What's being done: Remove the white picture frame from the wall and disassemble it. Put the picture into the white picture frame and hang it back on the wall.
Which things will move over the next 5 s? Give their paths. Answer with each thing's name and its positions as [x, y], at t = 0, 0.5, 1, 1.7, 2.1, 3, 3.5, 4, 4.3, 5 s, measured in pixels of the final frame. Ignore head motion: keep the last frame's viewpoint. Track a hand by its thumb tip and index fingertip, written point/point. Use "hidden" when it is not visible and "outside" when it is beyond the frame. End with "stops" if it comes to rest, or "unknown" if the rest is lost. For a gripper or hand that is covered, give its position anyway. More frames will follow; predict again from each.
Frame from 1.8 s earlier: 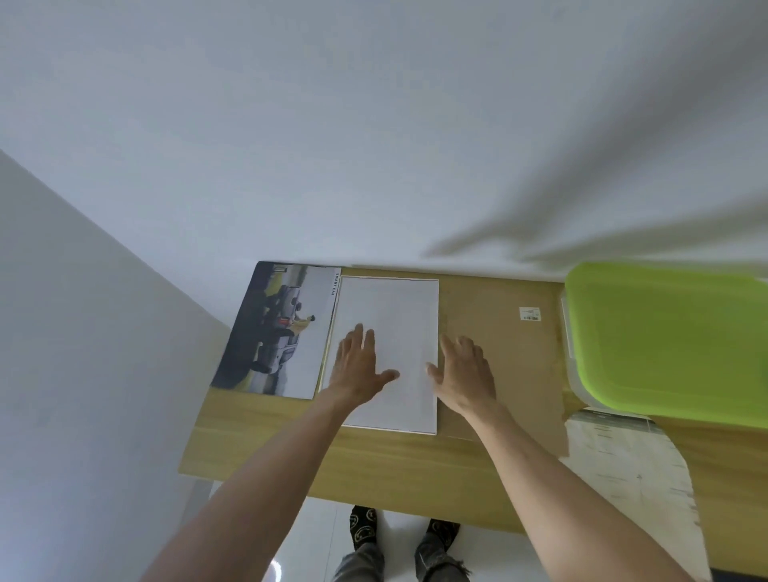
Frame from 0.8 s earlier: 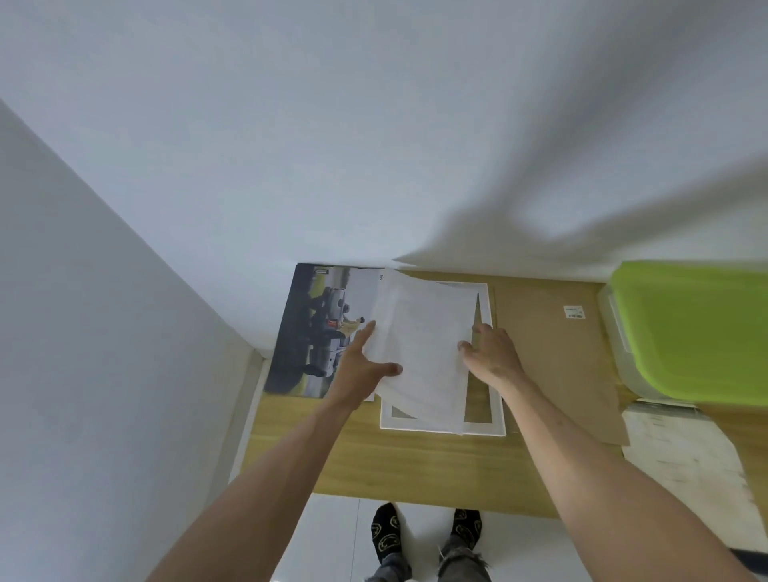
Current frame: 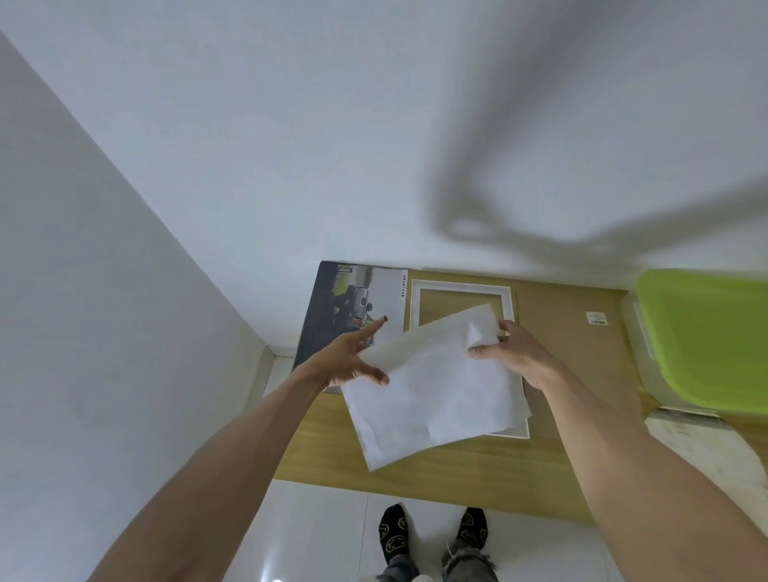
white paper sheet: [434, 384] [483, 386] [575, 438] [739, 492] [743, 486] [729, 478] [714, 464] stops
left hand: [390, 388]/[391, 325] [415, 349]/[410, 334] [504, 401]/[502, 375] [669, 465]/[658, 436] [697, 470]/[672, 430] [730, 499]/[700, 459] [610, 435]/[571, 401] [381, 370]/[356, 352] [324, 359]/[292, 349] [306, 361]/[297, 347]
right hand: [468, 358]/[481, 332] [544, 381]/[549, 370] [659, 441]/[667, 420] outside outside outside [677, 449]/[661, 424] [444, 376]/[441, 346] [382, 379]/[382, 346] [367, 366]/[367, 349]

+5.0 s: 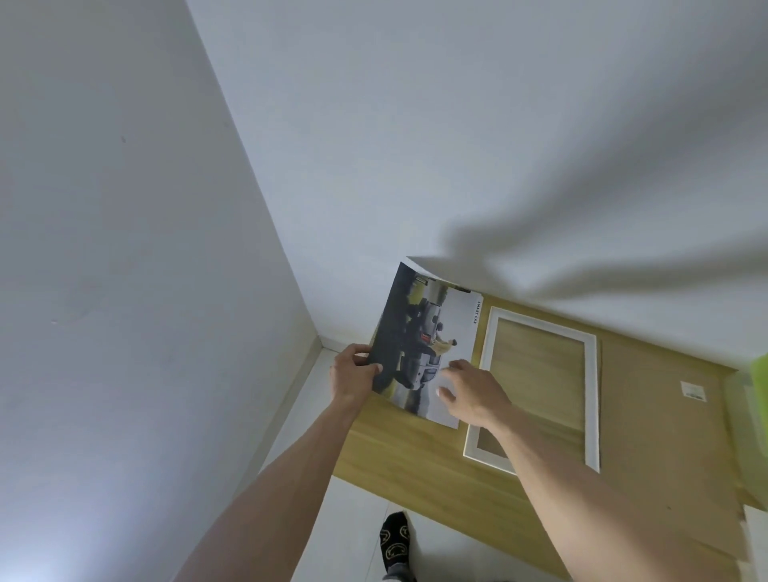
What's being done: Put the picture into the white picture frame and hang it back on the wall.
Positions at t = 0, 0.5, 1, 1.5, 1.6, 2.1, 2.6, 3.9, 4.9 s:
large brown backing board: [666, 438] [666, 438] [666, 438] [666, 438] [666, 438] [666, 438] [666, 438] [672, 439] [554, 380]
large car picture with man in yellow: [424, 342] [462, 331] [538, 349] [536, 402] [537, 399] [537, 394] [536, 393] [542, 391] [542, 391]
left hand: [379, 367]/[373, 351] [457, 359]/[451, 344] [471, 335]/[473, 332] [489, 377]/[482, 365] [489, 382]/[481, 367] [492, 378]/[489, 374] [492, 375]/[489, 364] [645, 440]/[611, 407] [506, 377]/[499, 342]
right hand: [439, 386]/[439, 369] [465, 291]/[474, 273] [614, 351]/[610, 325] [604, 415]/[602, 396] [600, 420]/[598, 397] [579, 412]/[575, 391] [579, 410]/[575, 388] [703, 476]/[712, 459] [598, 429]/[600, 412]

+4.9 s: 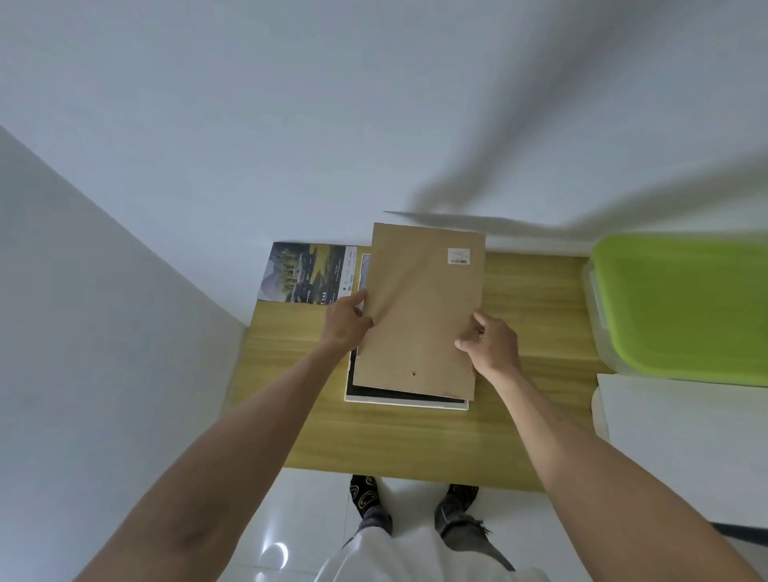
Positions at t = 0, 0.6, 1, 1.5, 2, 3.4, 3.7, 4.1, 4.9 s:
large brown backing board: [421, 311] [404, 321] [406, 325] [404, 329] [406, 327] [423, 331] [454, 317] [554, 286] hidden
large white picture frame: [410, 330] [410, 330] [410, 330] [410, 330] [410, 330] [428, 334] [451, 314] [511, 265] [653, 79]
large car picture with man in yellow: [390, 390] hidden hidden hidden hidden hidden hidden hidden [669, 74]
left hand: [373, 321]/[364, 289] [362, 343]/[351, 307] [368, 345]/[354, 313] [364, 345]/[350, 339] [368, 343]/[383, 291] [389, 306]/[381, 300] [405, 293]/[392, 280] [488, 238]/[495, 217] outside
right hand: [461, 345]/[463, 329] [449, 350]/[461, 331] [453, 352]/[462, 334] [447, 354]/[460, 334] [438, 368]/[434, 291] [468, 326]/[486, 318] [497, 318]/[513, 293] [564, 146]/[568, 130] outside

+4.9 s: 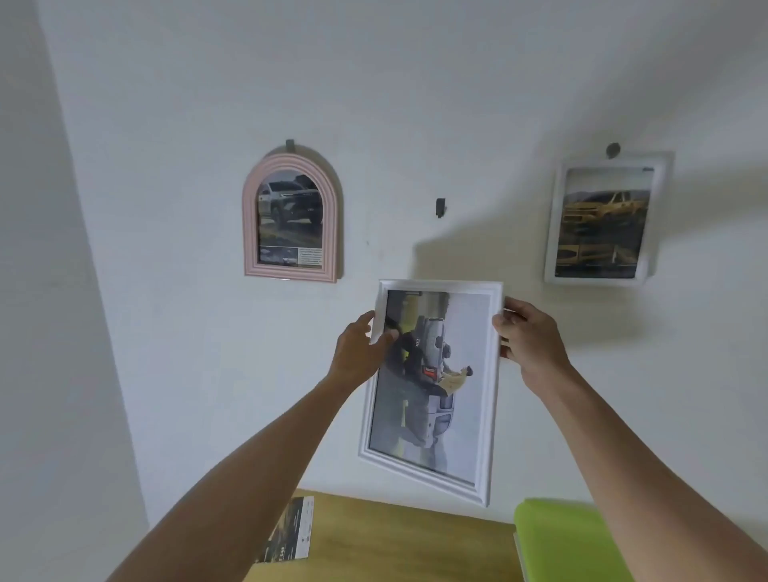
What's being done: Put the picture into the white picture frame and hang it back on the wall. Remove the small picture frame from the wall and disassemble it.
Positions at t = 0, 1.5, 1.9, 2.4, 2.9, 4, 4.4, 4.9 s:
large white picture frame: [432, 384] [432, 285] stops
large car picture with man in yellow: [430, 383] [431, 287] stops
small white rounded picture frame: [604, 222] [604, 222] [604, 222] [604, 222] [604, 222] [575, 248] [482, 339] [362, 472]
yellow truck picture with safety page on reverse: [602, 223] [602, 223] [602, 223] [602, 223] [602, 223] [575, 248] [481, 340] [360, 472]
left hand: [394, 328]/[374, 313] [390, 250]/[379, 246] [391, 246]/[377, 241] [434, 195]/[408, 174] [572, 208]/[540, 195] [531, 249]/[523, 239] [446, 340]/[443, 329] [340, 475]/[335, 460]
right hand: [496, 321]/[491, 301] [490, 249]/[492, 232] [492, 251]/[500, 234] [545, 207]/[554, 187] [663, 220]/[688, 206] [621, 267]/[625, 245] [526, 350]/[528, 335] [404, 477]/[422, 459]

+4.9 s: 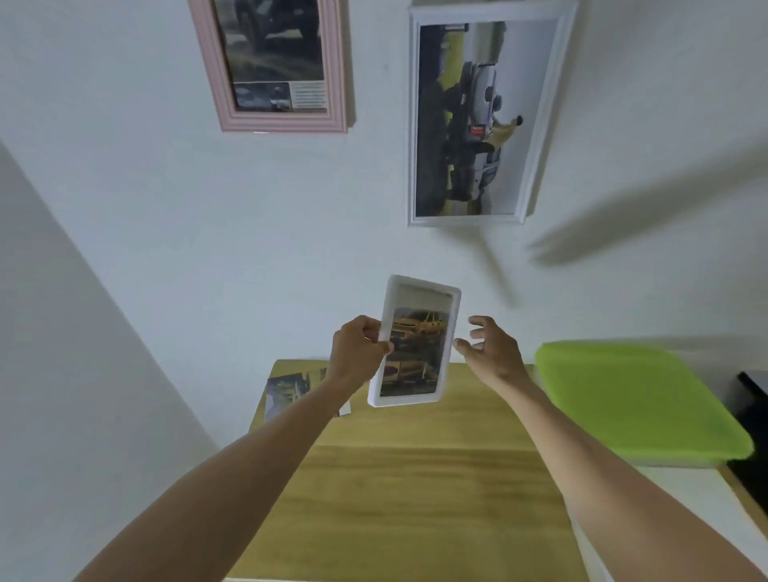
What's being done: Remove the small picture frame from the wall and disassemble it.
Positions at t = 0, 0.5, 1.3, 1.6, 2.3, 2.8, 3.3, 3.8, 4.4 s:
small white rounded picture frame: [415, 341] [384, 381] [394, 430] [386, 445] [371, 460] stops
small brown backing board with stand: hidden [379, 360] [394, 431] [387, 446] [372, 457] [372, 456] [411, 428] [485, 422] [491, 428]
yellow truck picture with safety page on reverse: [415, 342] hidden hidden hidden hidden hidden [375, 453] stops
left hand: [391, 346]/[383, 333] [400, 384]/[394, 372] [356, 418]/[350, 380] [346, 426]/[351, 395] [343, 428]/[335, 420] [341, 426]/[335, 420] [389, 429]/[378, 394] [477, 455]/[456, 403] [483, 467]/[466, 425]
right hand: [456, 341]/[469, 322] [403, 347]/[399, 348] [420, 396]/[418, 375] [412, 414]/[414, 391] [400, 428]/[406, 426] [401, 428]/[404, 418] [441, 416]/[445, 414] [504, 432]/[514, 423] [513, 443]/[519, 426]

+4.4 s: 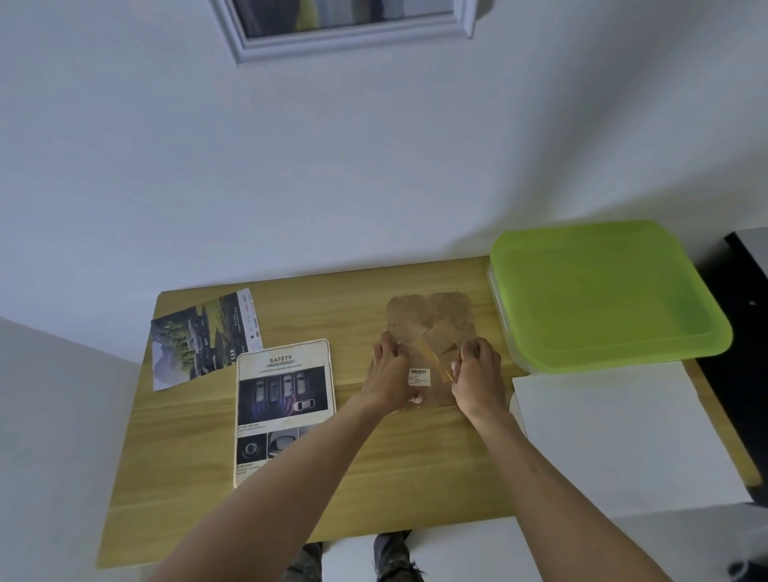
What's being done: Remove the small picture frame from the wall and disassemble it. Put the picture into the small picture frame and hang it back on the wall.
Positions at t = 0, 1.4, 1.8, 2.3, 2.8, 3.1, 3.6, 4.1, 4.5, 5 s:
yellow truck picture with safety page on reverse: [284, 408] [276, 416] [279, 415] [274, 414] [285, 408] [356, 424] [534, 461] [584, 451] [577, 447] [570, 435]
left hand: [421, 400]/[403, 349] [247, 434]/[243, 416] [255, 437]/[247, 421] [249, 435]/[245, 413] [241, 416]/[245, 410] [312, 446]/[308, 421] [495, 477]/[485, 447] [552, 466]/[533, 435] [555, 478]/[540, 439] [481, 443]/[456, 412]
right hand: [457, 366]/[465, 343] [294, 427]/[316, 404] [300, 423]/[330, 404] [307, 415]/[319, 398] [329, 415]/[329, 403] [394, 428]/[403, 394] [571, 467]/[572, 435] [626, 449]/[625, 432] [605, 453]/[606, 422] [532, 427]/[532, 403]

